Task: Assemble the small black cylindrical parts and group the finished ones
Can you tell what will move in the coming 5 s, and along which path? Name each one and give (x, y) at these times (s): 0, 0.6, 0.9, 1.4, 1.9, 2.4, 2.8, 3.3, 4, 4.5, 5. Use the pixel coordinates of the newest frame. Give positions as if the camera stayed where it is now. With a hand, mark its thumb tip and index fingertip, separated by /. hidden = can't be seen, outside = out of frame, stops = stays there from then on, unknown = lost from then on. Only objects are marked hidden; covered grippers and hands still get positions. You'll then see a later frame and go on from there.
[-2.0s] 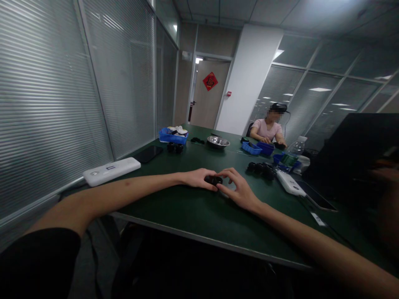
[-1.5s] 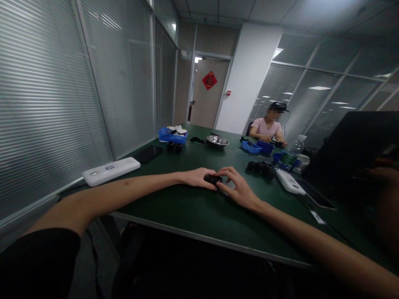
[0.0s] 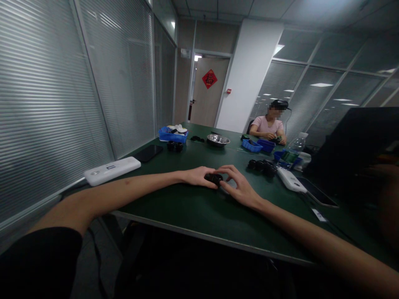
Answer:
right hand: (221, 182)/(216, 174) (221, 182)/(218, 175) (221, 182)/(217, 175) (220, 183)/(218, 175) (221, 183)/(217, 176) (221, 182)/(216, 175) (221, 183)/(216, 175) (221, 182)/(216, 175) (233, 172)/(225, 172) (228, 179)/(220, 174) (221, 182)/(217, 175)

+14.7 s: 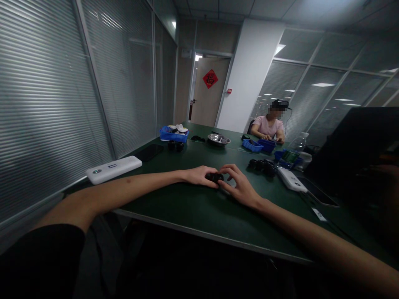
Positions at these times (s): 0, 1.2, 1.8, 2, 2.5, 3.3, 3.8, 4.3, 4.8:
black round cap: (216, 176) (216, 176) (216, 176) (216, 176) (216, 176) (216, 176) (217, 176) (227, 170) (226, 178)
left hand: (218, 188)/(221, 181) (218, 188)/(221, 181) (217, 188)/(220, 181) (217, 188)/(221, 181) (218, 188)/(221, 181) (218, 188)/(220, 181) (218, 188)/(222, 180) (220, 189)/(222, 178) (221, 188)/(221, 172)
right hand: (221, 182)/(217, 175) (221, 183)/(217, 175) (222, 182)/(217, 175) (221, 182)/(218, 175) (221, 183)/(216, 175) (222, 183)/(215, 175) (221, 184)/(216, 174) (226, 175)/(223, 167) (226, 181)/(221, 172)

